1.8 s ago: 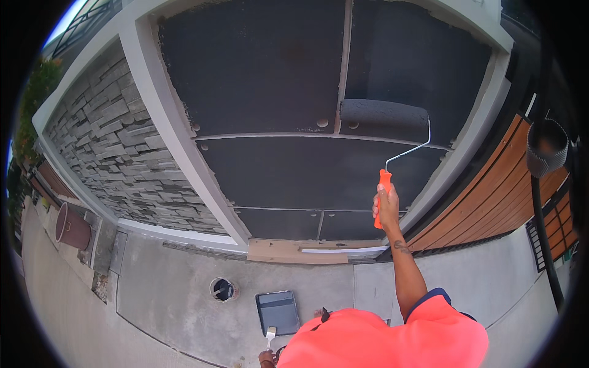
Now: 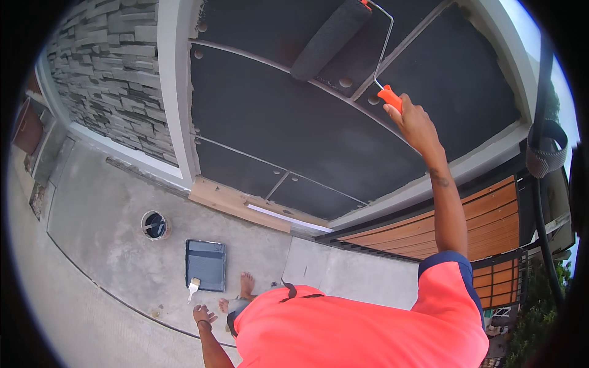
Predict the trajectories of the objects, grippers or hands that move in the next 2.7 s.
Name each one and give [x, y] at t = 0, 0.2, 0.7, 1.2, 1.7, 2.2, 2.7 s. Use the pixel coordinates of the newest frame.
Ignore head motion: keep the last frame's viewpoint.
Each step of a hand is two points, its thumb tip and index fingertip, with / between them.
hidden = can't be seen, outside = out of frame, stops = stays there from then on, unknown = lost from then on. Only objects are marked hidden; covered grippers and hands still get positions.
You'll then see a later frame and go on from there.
paint roller with orange handle: [342, 44] [379, 74] [374, 75] [285, 16] [270, 16] [300, 36] [306, 158]
left hand: [204, 306]/[200, 305] [201, 315]/[198, 314] [201, 320]/[200, 320] [183, 301]/[179, 300] [200, 321]/[198, 321] [215, 330]/[214, 331] [227, 326]/[224, 327]
right hand: [392, 110]/[407, 112] [407, 135]/[420, 138] [398, 137]/[412, 140] [333, 77]/[353, 80] [317, 65]/[339, 69] [346, 89]/[365, 90] [332, 197]/[334, 201]

